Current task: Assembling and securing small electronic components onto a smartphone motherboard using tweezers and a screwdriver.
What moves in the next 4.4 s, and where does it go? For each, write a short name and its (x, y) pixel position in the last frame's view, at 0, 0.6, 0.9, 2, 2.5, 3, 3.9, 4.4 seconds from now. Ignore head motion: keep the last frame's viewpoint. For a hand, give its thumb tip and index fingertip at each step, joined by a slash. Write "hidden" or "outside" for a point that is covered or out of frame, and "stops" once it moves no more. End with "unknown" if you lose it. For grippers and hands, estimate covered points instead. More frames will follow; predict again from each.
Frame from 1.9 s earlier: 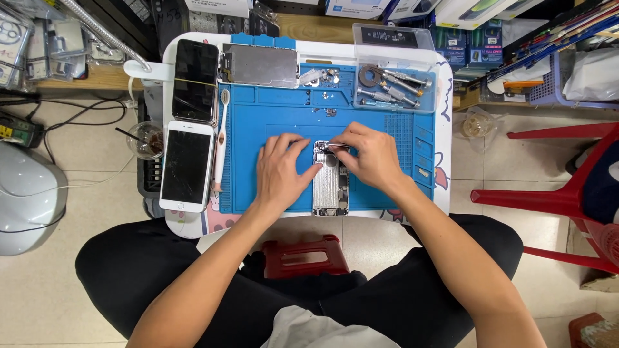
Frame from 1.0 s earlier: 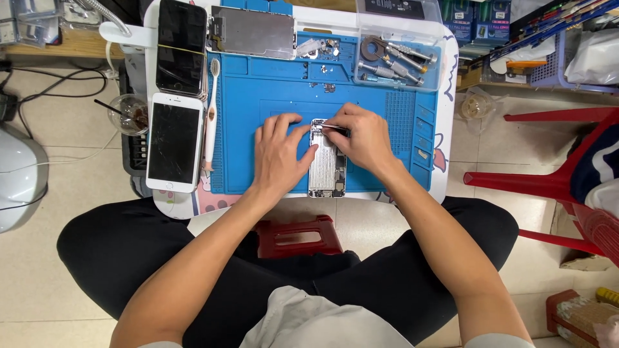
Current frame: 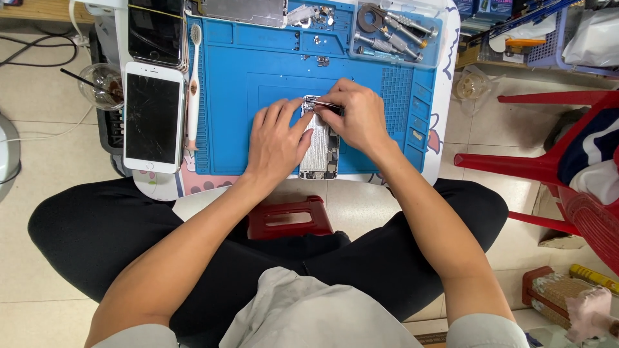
curved metal tweezers: (327, 104) (326, 104) (325, 103) (365, 76) (351, 84) (340, 82) (309, 95) (307, 96)
right hand: (321, 107)/(315, 104) (321, 108)/(316, 104) (321, 107)/(317, 105) (361, 69)/(347, 71) (339, 82)/(340, 84) (326, 85)/(325, 74) (303, 93)/(296, 89) (302, 96)/(296, 91)

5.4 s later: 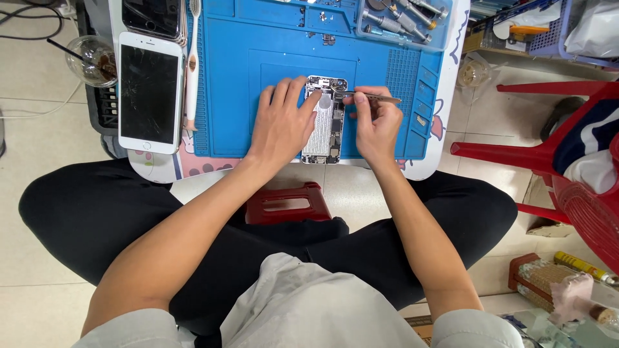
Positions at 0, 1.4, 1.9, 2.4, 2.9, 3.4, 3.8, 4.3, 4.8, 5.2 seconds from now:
curved metal tweezers: (368, 96) (355, 97) (353, 99) (391, 89) (389, 97) (397, 84) stops
gray precision screwdriver: (408, 24) (408, 24) (408, 24) (408, 24) (408, 24) (408, 24) (408, 20) (398, 74) (381, 80) (353, 75)
right hand: (358, 93)/(353, 92) (346, 96)/(342, 91) (346, 95)/(341, 93) (389, 87)/(381, 82) (389, 108)/(380, 95) (419, 23)/(418, 26) (411, 27)/(418, 20) (394, 79)/(395, 71) (371, 85)/(374, 81) (341, 81)/(342, 75)

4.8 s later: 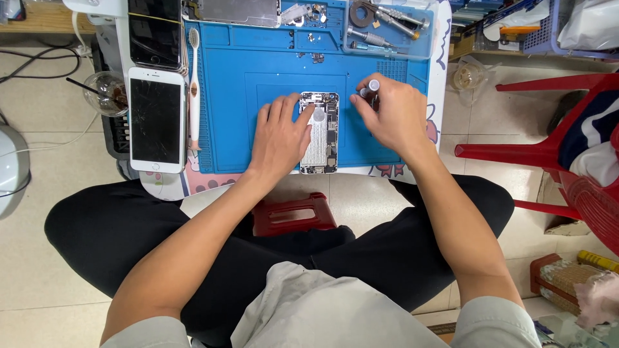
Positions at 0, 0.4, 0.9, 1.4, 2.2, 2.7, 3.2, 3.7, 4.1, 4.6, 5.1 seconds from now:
gray precision screwdriver: (367, 91) (339, 88) (335, 90) (332, 92) (331, 92) (329, 94) (323, 92) (313, 96) (315, 96) stops
right hand: (358, 96)/(361, 93) (330, 94)/(330, 90) (325, 95)/(326, 90) (322, 96)/(324, 92) (321, 97)/(323, 92) (317, 98)/(321, 93) (310, 93)/(311, 72) (310, 85)/(309, 83) (312, 83)/(313, 77) (320, 83)/(311, 77) (322, 78)/(316, 74)

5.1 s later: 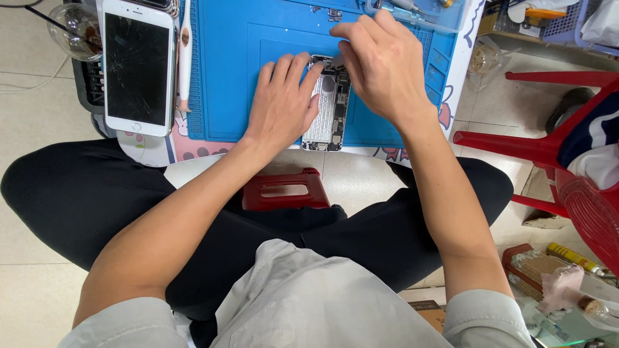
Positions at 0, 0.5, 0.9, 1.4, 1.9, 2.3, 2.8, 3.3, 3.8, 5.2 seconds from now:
opened smartphone chassis: (326, 104) (326, 104) (326, 104) (326, 104) (326, 104) (326, 104) (326, 104) (326, 104) (326, 104) (293, 94)
curved metal tweezers: (392, 62) (392, 62) (392, 62) (392, 62) (392, 62) (392, 62) (392, 62) (392, 62) (392, 62) (461, 79)
gray precision screwdriver: (339, 62) (395, 32) (350, 60) (338, 66) (337, 64) (364, 51) (453, 14) outside outside outside
left hand: (317, 94)/(318, 63) (318, 93)/(321, 63) (318, 93)/(315, 72) (317, 94)/(316, 68) (318, 94)/(316, 66) (319, 94)/(318, 67) (318, 93)/(320, 64) (315, 93)/(325, 65) (313, 91)/(325, 67) (307, 120)/(315, 81)
right hand: (344, 38)/(338, 33) (402, 17)/(387, 16) (339, 61)/(335, 61) (327, 68)/(328, 68) (324, 66)/(328, 70) (356, 59)/(347, 53) outside/(465, 17) (448, 2)/outside (436, 6)/outside (416, 75)/(414, 68)

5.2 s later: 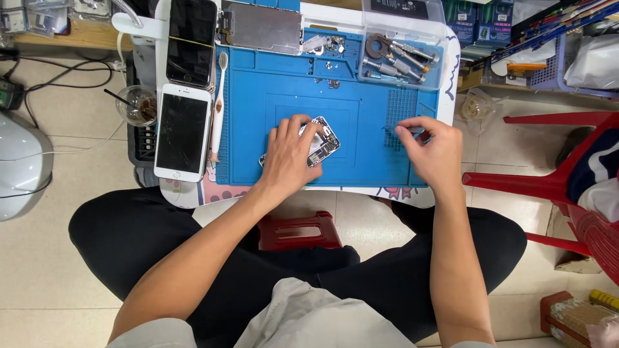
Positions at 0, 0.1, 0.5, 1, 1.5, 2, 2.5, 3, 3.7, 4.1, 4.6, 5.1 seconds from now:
curved metal tweezers: (406, 131) (407, 130) (405, 128) (356, 113) (313, 100) (308, 102) (347, 117) (380, 148) (457, 139) (425, 134) stops
left hand: (314, 166)/(320, 135) (312, 165)/(318, 143) (308, 167)/(319, 146) (308, 167)/(314, 148) (308, 166)/(308, 150) (308, 166)/(309, 153) (313, 166)/(319, 147) (337, 146)/(336, 148) (338, 137)/(340, 138) stops
right hand: (402, 127)/(399, 121) (399, 132)/(398, 121) (399, 130)/(398, 124) (340, 111)/(342, 108) (311, 98)/(309, 96) (309, 100)/(308, 98) (351, 111)/(348, 110) (359, 145)/(354, 144) (392, 142)/(396, 135) (366, 141)/(363, 138) (371, 139)/(370, 134) (372, 138)/(367, 132)

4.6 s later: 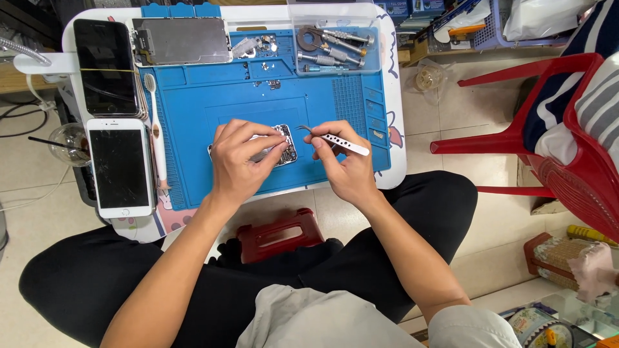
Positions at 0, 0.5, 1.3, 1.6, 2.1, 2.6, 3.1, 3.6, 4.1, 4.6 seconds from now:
curved metal tweezers: (335, 140) (332, 141) (337, 148) (329, 152) (324, 155) (323, 152) (323, 145) (319, 148) (310, 136) (308, 137)
left hand: (283, 140)/(284, 144) (282, 140)/(283, 143) (285, 144)/(286, 148) (283, 144)/(284, 148) (283, 144)/(283, 149) (285, 144)/(285, 143) (277, 169)/(273, 152) (278, 168)/(275, 150) (280, 167)/(276, 139) (285, 166)/(275, 136)
right hand: (314, 137)/(312, 133) (314, 136)/(308, 131) (313, 143)/(310, 139) (306, 148)/(302, 146) (301, 149)/(297, 147) (303, 149)/(301, 146) (306, 144)/(303, 144) (304, 146)/(300, 145) (297, 134)/(293, 133) (293, 134)/(292, 134)

